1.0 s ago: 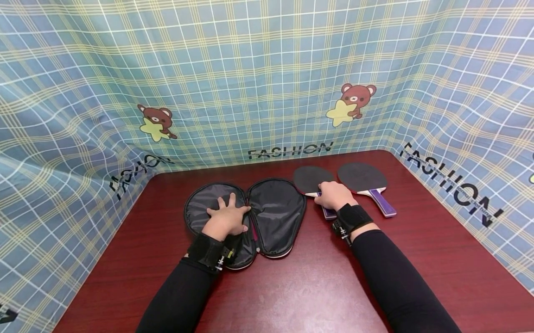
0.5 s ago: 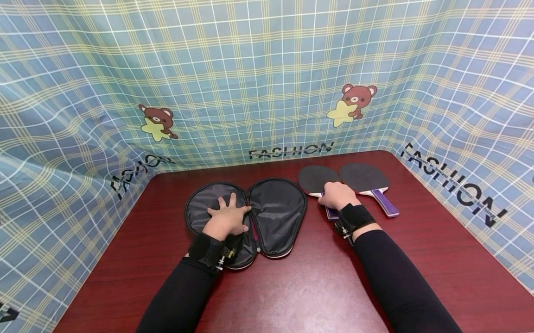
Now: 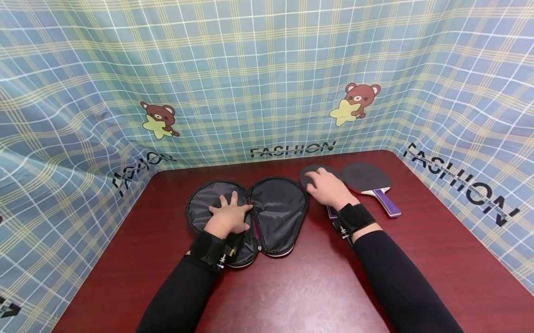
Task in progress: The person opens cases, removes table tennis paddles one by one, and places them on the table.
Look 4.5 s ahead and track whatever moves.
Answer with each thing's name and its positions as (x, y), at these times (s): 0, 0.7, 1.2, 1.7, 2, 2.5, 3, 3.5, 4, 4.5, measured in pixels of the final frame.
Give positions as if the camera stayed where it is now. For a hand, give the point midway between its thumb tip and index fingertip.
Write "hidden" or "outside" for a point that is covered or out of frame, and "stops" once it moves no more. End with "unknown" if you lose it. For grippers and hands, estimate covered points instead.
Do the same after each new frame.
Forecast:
maroon paddle case with black lining: (249, 219) (249, 219) (249, 219) (250, 218) (251, 218) (253, 215) (256, 213) (260, 212) (266, 210) (268, 211)
right hand: (309, 182) (296, 207) (296, 210) (296, 210) (296, 209) (296, 209) (295, 210) stops

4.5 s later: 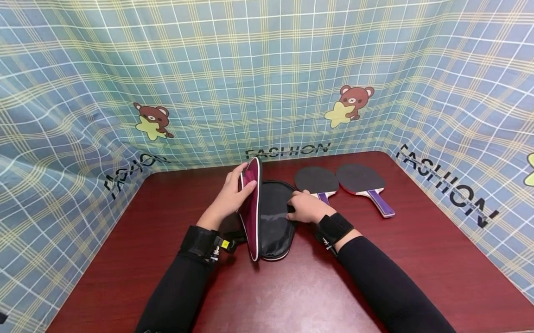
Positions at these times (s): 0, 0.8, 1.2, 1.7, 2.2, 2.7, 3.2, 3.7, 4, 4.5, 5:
left hand: (251, 173) (264, 193) (262, 197) (263, 199) (263, 200) (263, 201) (264, 203) (260, 219) (259, 227) (261, 229) (262, 223)
right hand: (287, 212) (286, 216) (291, 213) (295, 209) (299, 204) (297, 201) (296, 205) (288, 194) (279, 207) stops

